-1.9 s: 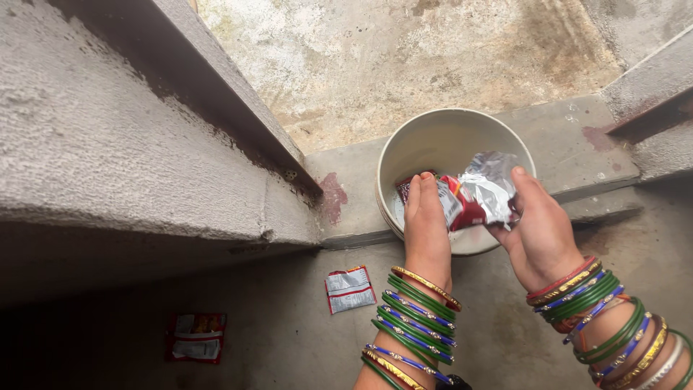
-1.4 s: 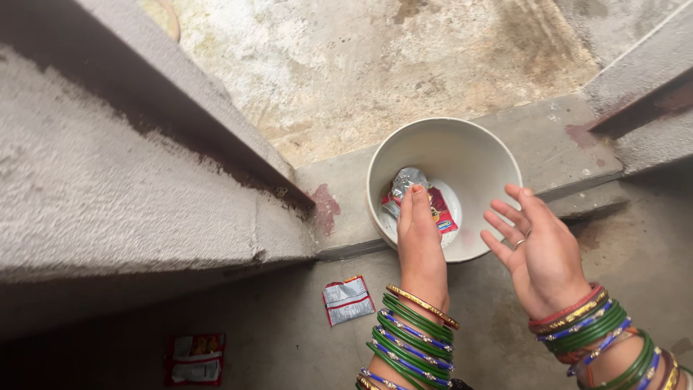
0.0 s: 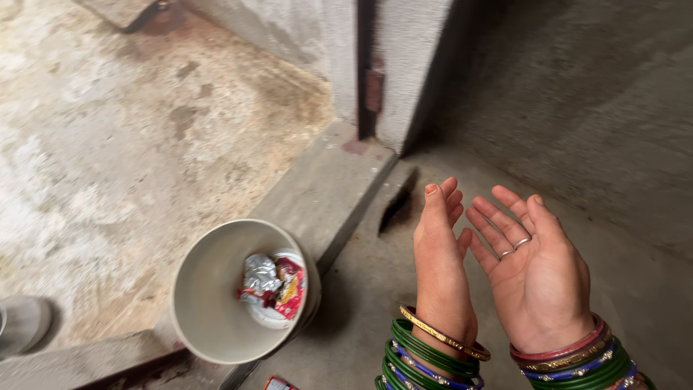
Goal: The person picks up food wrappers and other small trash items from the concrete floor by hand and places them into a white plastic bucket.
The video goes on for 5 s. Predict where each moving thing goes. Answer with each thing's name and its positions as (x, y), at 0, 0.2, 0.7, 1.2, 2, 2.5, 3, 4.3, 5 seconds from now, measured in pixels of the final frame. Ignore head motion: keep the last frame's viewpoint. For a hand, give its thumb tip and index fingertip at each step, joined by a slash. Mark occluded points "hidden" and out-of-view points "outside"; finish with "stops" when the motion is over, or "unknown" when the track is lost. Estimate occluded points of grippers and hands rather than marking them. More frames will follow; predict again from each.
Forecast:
left hand: (427, 187)/(452, 181) (494, 203)/(511, 199) outside/(692, 281) outside outside outside outside outside outside
right hand: (541, 198)/(497, 190) (614, 226)/(555, 211) outside outside outside outside outside outside outside

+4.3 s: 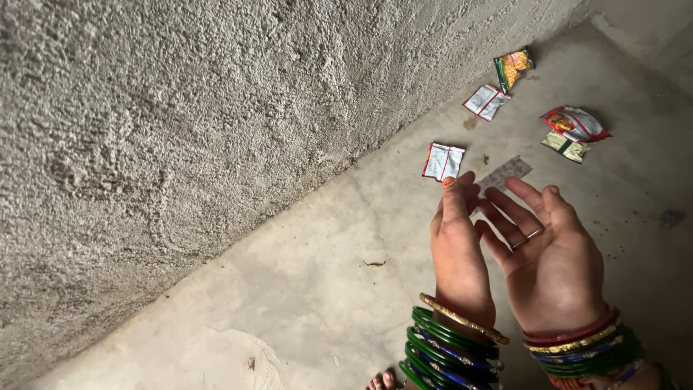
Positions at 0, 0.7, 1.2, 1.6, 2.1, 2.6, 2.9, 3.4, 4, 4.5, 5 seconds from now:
left hand: (445, 187)/(472, 178) (445, 143)/(469, 136) (478, 120)/(489, 112) (491, 111)/(501, 107) (496, 95)/(509, 93) (552, 80)/(556, 79) (592, 66)/(593, 65) (578, 101)/(570, 107) (549, 121)/(546, 128) (557, 132)/(550, 137) (565, 142)/(555, 147)
right hand: (555, 193)/(510, 184) (550, 135)/(508, 138) (571, 93)/(527, 104) (579, 86)/(536, 98) (582, 72)/(542, 88) (630, 56)/(590, 71) (667, 42)/(624, 59) (655, 79)/(627, 89) (600, 103)/(585, 109) (583, 116)/(593, 113) (573, 134)/(590, 125)

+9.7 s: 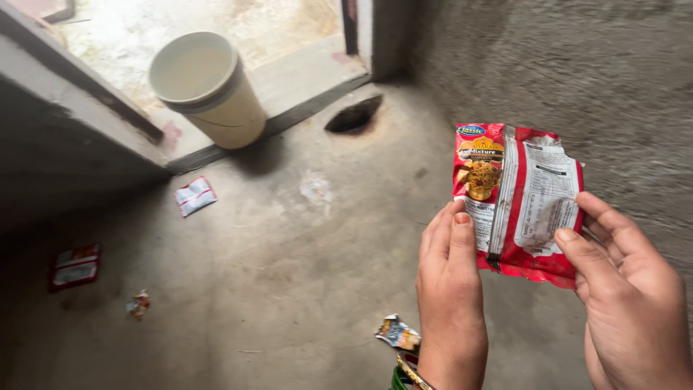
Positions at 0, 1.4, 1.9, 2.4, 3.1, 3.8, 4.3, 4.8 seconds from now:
red Mixture snack packet: (515, 204) (227, 115) (198, 47) (183, 15) (212, 22) (181, 44) (182, 43) (204, 30)
left hand: (455, 220)/(463, 204) (221, 146)/(252, 137) (205, 88)/(234, 88) (188, 47)/(219, 54) (214, 48)/(235, 56) (179, 67)/(203, 77) (182, 62)/(208, 67) (210, 48)/(229, 51)
right hand: (568, 234)/(576, 198) (332, 143)/(345, 118) (286, 80)/(300, 63) (264, 58)/(284, 47) (272, 46)/(283, 41) (229, 56)/(236, 51) (228, 52)/(238, 50) (244, 36)/(260, 34)

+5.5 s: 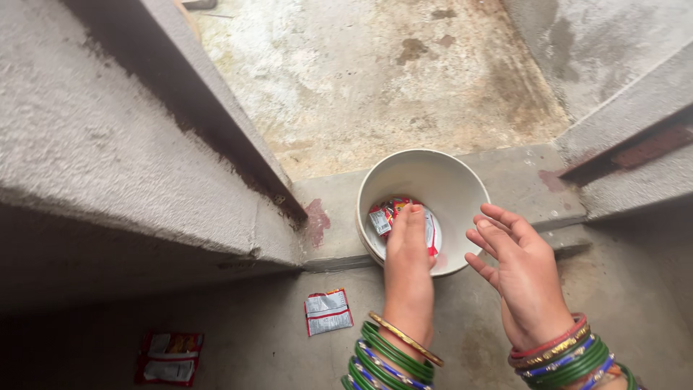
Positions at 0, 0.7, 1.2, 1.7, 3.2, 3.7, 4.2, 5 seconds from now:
left hand: (411, 212)/(419, 203) (624, 266)/(610, 248) outside outside unknown
right hand: (485, 224)/(482, 211) (675, 311)/(646, 277) outside outside unknown

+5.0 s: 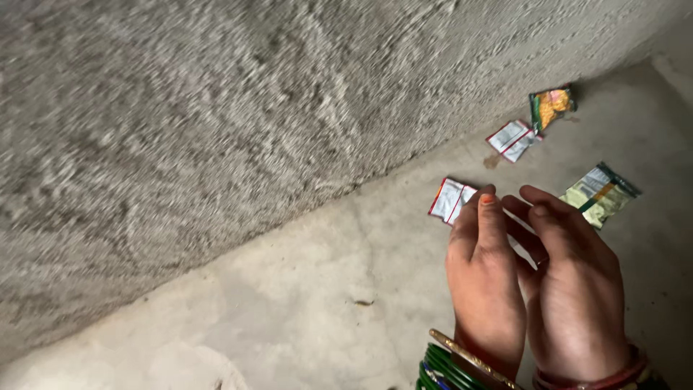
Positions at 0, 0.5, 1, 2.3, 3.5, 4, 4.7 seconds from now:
green and cream snack packet: (599, 195) (599, 195) (599, 195) (596, 199) (579, 196) (608, 149) (685, 72)
left hand: (485, 199)/(509, 210) (542, 164)/(547, 158) (559, 170)/(560, 168) (569, 200)/(548, 195) (572, 199)/(553, 195) (600, 160)/(573, 155) (684, 99)/(625, 92)
right hand: (548, 214)/(524, 194) (590, 172)/(565, 161) (592, 172)/(574, 166) (565, 206)/(585, 198) (592, 208)/(607, 200) (633, 172)/(638, 152) outside

